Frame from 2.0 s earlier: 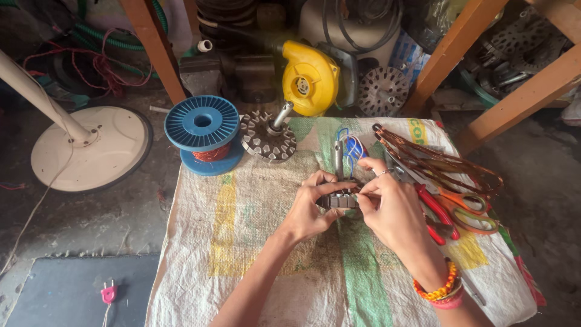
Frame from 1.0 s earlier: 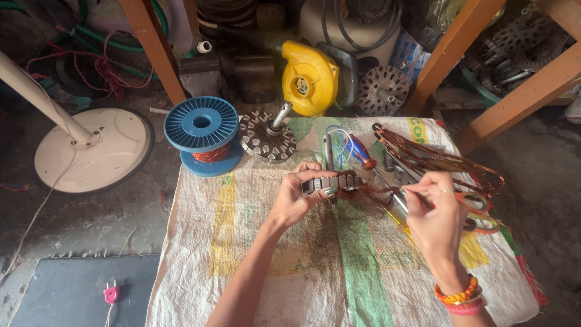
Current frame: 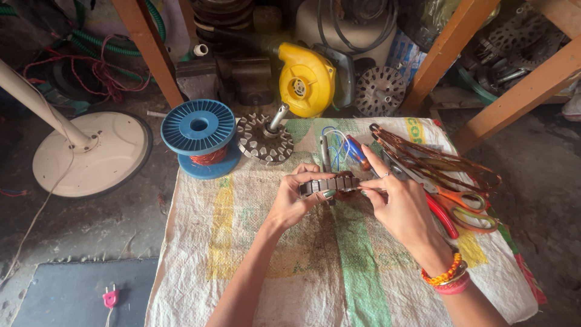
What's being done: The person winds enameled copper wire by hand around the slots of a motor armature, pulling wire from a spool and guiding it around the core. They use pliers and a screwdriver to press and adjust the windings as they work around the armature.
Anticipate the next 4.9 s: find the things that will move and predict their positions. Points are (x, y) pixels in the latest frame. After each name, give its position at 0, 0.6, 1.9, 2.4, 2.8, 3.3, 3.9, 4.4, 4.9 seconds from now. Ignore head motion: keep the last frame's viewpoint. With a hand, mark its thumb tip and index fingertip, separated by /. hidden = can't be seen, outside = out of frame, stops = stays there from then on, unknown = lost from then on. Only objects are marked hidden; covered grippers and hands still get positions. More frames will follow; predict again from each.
motor armature with copper windings and lead wires: (329, 185) (332, 188) (311, 164) stops
long loop of copper wire: (357, 188) (358, 176) (365, 217) (362, 204) (346, 187) (345, 198) (370, 206) (321, 189) (282, 215)
left hand: (329, 201)/(333, 177) (335, 204)/(340, 177) (309, 177)/(287, 150) (311, 199)/(319, 191) (278, 178)/(276, 164) (295, 181)/(299, 172) (311, 194)/(310, 173) (273, 177)/(274, 165) (317, 200)/(329, 200)
right hand: (370, 192)/(368, 146) (375, 171)/(379, 139) (403, 179)/(406, 169) (413, 180)/(436, 164) (420, 186)/(446, 169) (403, 196)/(430, 163) (333, 194)/(327, 178) (383, 181)/(383, 165) (353, 191)/(347, 183)

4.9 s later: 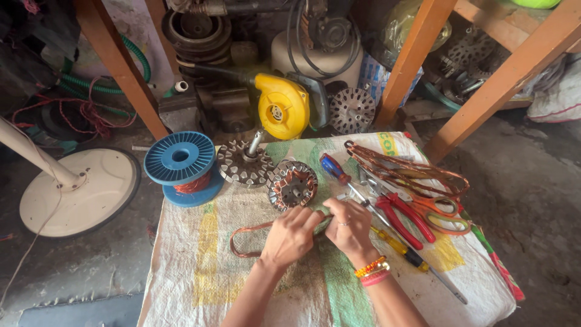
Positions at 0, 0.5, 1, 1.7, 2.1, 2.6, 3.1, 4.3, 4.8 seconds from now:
long loop of copper wire: (271, 236) (289, 231) (261, 233) (277, 239) (284, 241) (278, 255) (303, 249) (307, 203) (297, 202)
left hand: (304, 219)/(316, 217) (283, 204)/(294, 201) (304, 217)/(311, 207) (288, 200)/(297, 200) (297, 209)/(304, 205) (284, 203)/(292, 194) (272, 191)/(277, 195) (251, 194)/(256, 193) (206, 185)/(217, 202)
right hand: (338, 207)/(330, 199) (350, 193)/(347, 178) (335, 200)/(342, 185) (339, 195)/(332, 168) (332, 192)/(340, 164) (314, 213)/(320, 176) (324, 199)/(342, 166) (358, 191)/(370, 170) (365, 193)/(359, 172)

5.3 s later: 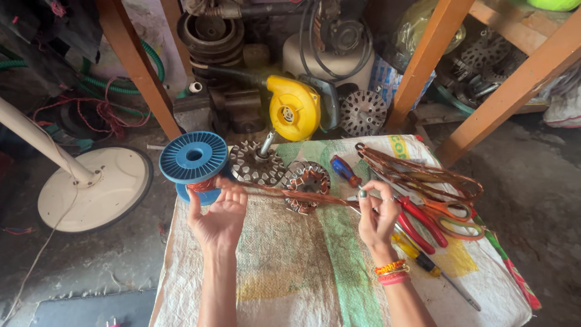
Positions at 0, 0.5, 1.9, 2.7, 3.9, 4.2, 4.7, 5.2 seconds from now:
long loop of copper wire: (290, 194) (304, 203) (276, 211) (269, 190) (405, 143) (408, 162) (409, 164) hidden
left hand: (188, 189)/(221, 178) (233, 188)/(227, 209) (226, 190)/(221, 209) (194, 190)/(205, 163) (273, 201)/(277, 183) (276, 199)/(272, 179) (300, 212)/(279, 172) (285, 206)/(277, 176)
right hand: (364, 191)/(365, 188) (410, 188)/(389, 192) (305, 224)/(315, 202) (324, 207)/(328, 197) (456, 163)/(453, 161) (447, 181)/(446, 174) (434, 176)/(439, 162) (322, 202)/(332, 168)

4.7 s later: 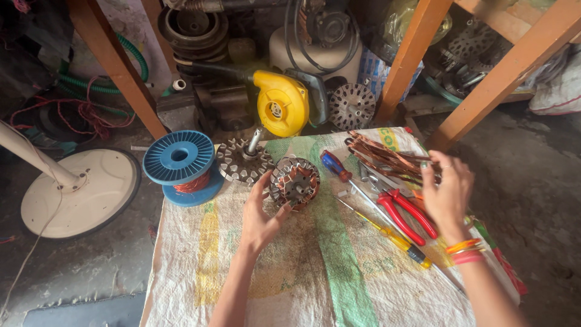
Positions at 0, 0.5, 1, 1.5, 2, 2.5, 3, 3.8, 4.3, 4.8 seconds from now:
motor armature with copper windings and lead wires: (294, 183) (294, 185) (290, 188) (300, 188) (304, 193) (303, 196) (304, 197) (296, 188) stops
red-handled pliers: (400, 207) (400, 207) (400, 207) (400, 207) (400, 207) (400, 207) (400, 207) (391, 187) (313, 235) (323, 229)
left hand: (292, 208)/(269, 169) (277, 202)/(268, 173) (281, 199)/(266, 188) (284, 210)/(279, 179) (292, 212)/(289, 177) (283, 214)/(282, 184) (308, 217)/(293, 182) (299, 203)/(279, 173) stops
right hand: (424, 168)/(429, 154) (314, 197)/(324, 163) (305, 209)/(326, 163) (315, 198)/(337, 158) (315, 203)/(342, 158) (315, 206)/(334, 168) (319, 206)/(330, 161) (374, 183)/(399, 158) (307, 251)/(305, 213) (320, 231)/(316, 217)

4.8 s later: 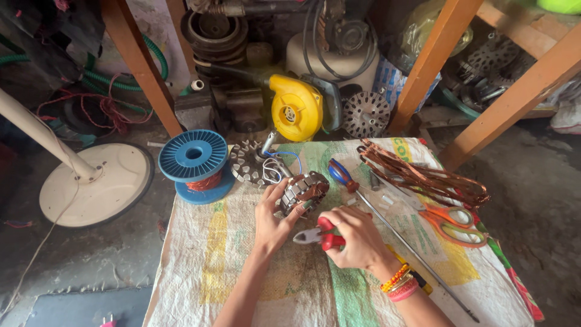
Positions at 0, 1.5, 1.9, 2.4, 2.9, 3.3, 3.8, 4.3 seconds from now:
red-handled pliers: (330, 236) (334, 213) (356, 207) (334, 236) (343, 228) (351, 230) (352, 237) (367, 233)
left hand: (306, 207)/(289, 177) (307, 206)/(289, 177) (309, 210)/(291, 175) (309, 215)/(293, 176) (305, 214)/(294, 178) (298, 214)/(295, 180) (300, 216)/(295, 181) (302, 215)/(301, 181)
right hand: (327, 238)/(323, 223) (337, 225)/(334, 208) (357, 225)/(338, 207) (343, 250)/(312, 243) (350, 240)/(321, 232) (359, 240)/(329, 235) (358, 247)/(328, 242) (376, 245)/(360, 243)

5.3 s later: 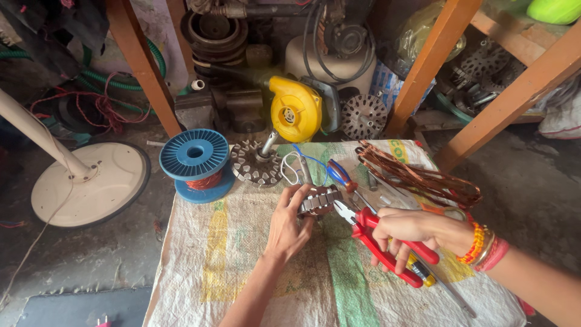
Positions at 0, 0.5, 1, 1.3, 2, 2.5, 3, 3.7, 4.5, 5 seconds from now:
red-handled pliers: (374, 233) (367, 231) (351, 229) (359, 230) (368, 227) (369, 228) (358, 229) (356, 225) (367, 227) (359, 234)
left hand: (305, 217)/(308, 185) (303, 216)/(303, 181) (300, 211)/(293, 178) (302, 212)/(297, 178) (303, 215)/(303, 181) (303, 216)/(304, 182) (301, 213)/(298, 179) (300, 210)/(295, 177) (302, 216)/(303, 182) (301, 216)/(303, 181)
right hand: (383, 243)/(381, 248) (374, 239)/(385, 242) (353, 242)/(342, 238) (362, 241)/(344, 231) (374, 236)/(373, 235) (373, 242)/(376, 243) (363, 239)/(367, 245) (356, 237)/(341, 226) (368, 241)/(365, 243) (360, 247)/(358, 248)

